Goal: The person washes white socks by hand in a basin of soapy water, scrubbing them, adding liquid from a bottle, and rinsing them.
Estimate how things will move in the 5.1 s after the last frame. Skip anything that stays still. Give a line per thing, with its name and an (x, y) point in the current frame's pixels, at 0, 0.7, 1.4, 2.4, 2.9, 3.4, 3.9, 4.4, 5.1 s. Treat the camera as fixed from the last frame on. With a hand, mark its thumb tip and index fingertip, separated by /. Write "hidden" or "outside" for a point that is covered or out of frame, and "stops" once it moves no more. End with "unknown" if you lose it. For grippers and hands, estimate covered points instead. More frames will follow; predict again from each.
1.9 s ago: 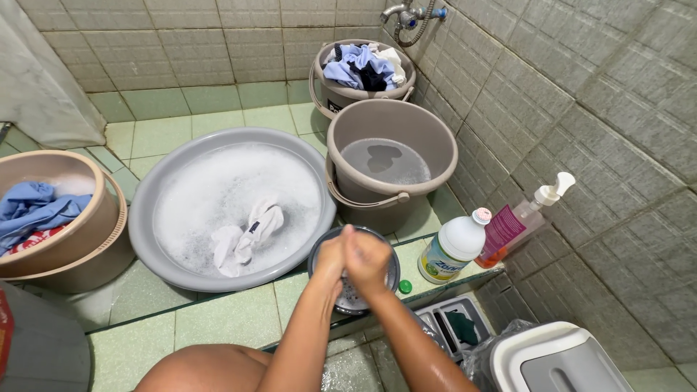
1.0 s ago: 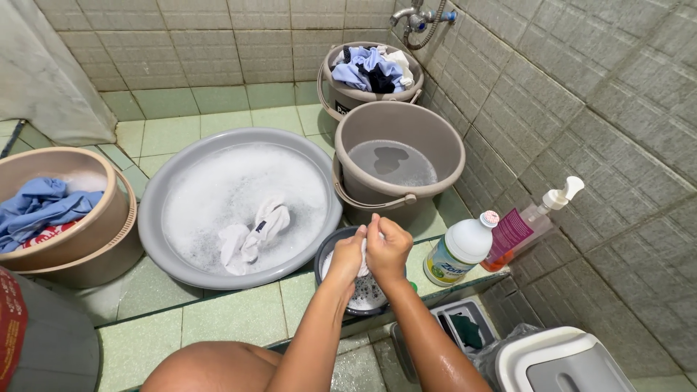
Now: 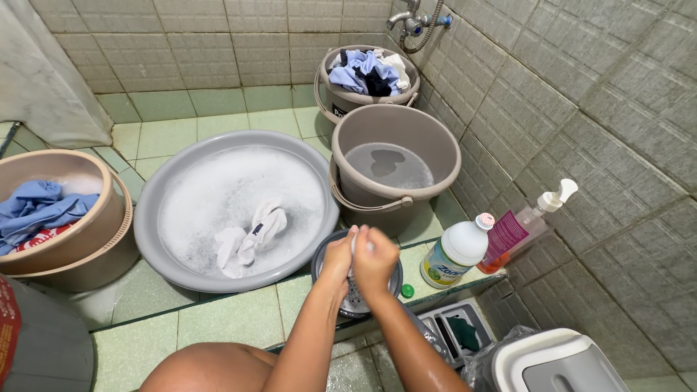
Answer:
white sock: (353, 253) (358, 256) (355, 249) (343, 259) (373, 234) (361, 246) (351, 262) (352, 264) (349, 269)
left hand: (352, 229)/(360, 243) (357, 230)/(367, 243) (354, 221)/(355, 237) (343, 222)/(354, 240) (325, 208)/(343, 227) (348, 227)/(345, 240) (347, 258)/(346, 265) (350, 251)/(362, 255) (334, 248)/(343, 252)
right hand: (362, 229)/(366, 248) (367, 225)/(367, 240) (336, 254)/(348, 272) (338, 248)/(348, 267) (433, 193)/(418, 201) (378, 211)/(377, 224) (351, 264)/(355, 264) (344, 246)/(348, 257) (357, 277)/(356, 267)

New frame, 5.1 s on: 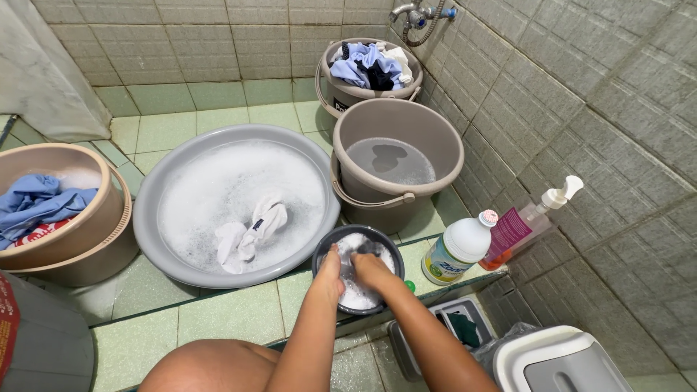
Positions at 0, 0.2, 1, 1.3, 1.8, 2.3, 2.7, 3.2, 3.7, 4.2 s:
white sock: (350, 265) (348, 262) (376, 238) (361, 254) (353, 267) (355, 250) (353, 254) (347, 271) (357, 256) (345, 257)
left hand: (335, 243)/(344, 247) (340, 250)/(349, 252) (329, 232)/(345, 242) (322, 237)/(342, 246) (339, 252)/(346, 256) (347, 241)/(361, 243) (350, 241)/(362, 243) (335, 247)/(349, 248) (339, 254)/(348, 252) (346, 242)/(357, 247)
right hand: (358, 273)/(357, 263) (353, 269)/(354, 262) (396, 207)/(399, 198) (376, 228)/(380, 224) (353, 265)/(351, 255) (348, 230)/(360, 248) (344, 232)/(349, 249) (351, 266)/(349, 254) (354, 234)/(351, 237) (337, 242)/(345, 259)

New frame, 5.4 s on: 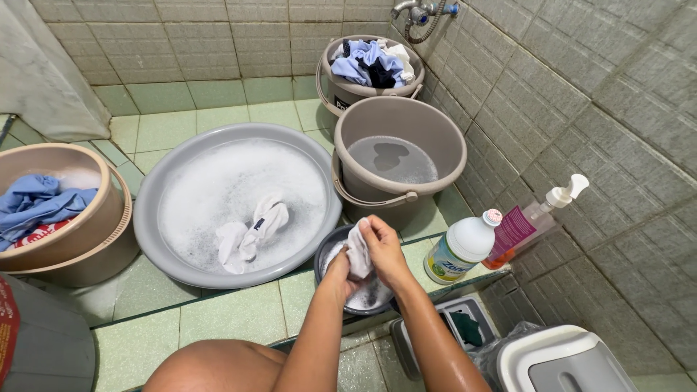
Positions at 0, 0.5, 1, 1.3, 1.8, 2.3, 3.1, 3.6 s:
white sock: (358, 250) (357, 253) (356, 259) (352, 269) (359, 244) (357, 249) (364, 246) (371, 257)
left hand: (348, 247)/(361, 248) (355, 243)/(366, 246) (341, 233)/(360, 243) (341, 237)/(346, 253) (350, 234)/(367, 237) (355, 241)/(366, 243) (370, 234)/(374, 237) (393, 237)/(382, 259)
right hand: (362, 224)/(359, 236) (349, 238)/(357, 255) (363, 233)/(364, 242) (361, 275)/(347, 260) (345, 232)/(355, 244) (347, 229)/(358, 246) (402, 242)/(396, 241) (402, 300)/(405, 308)

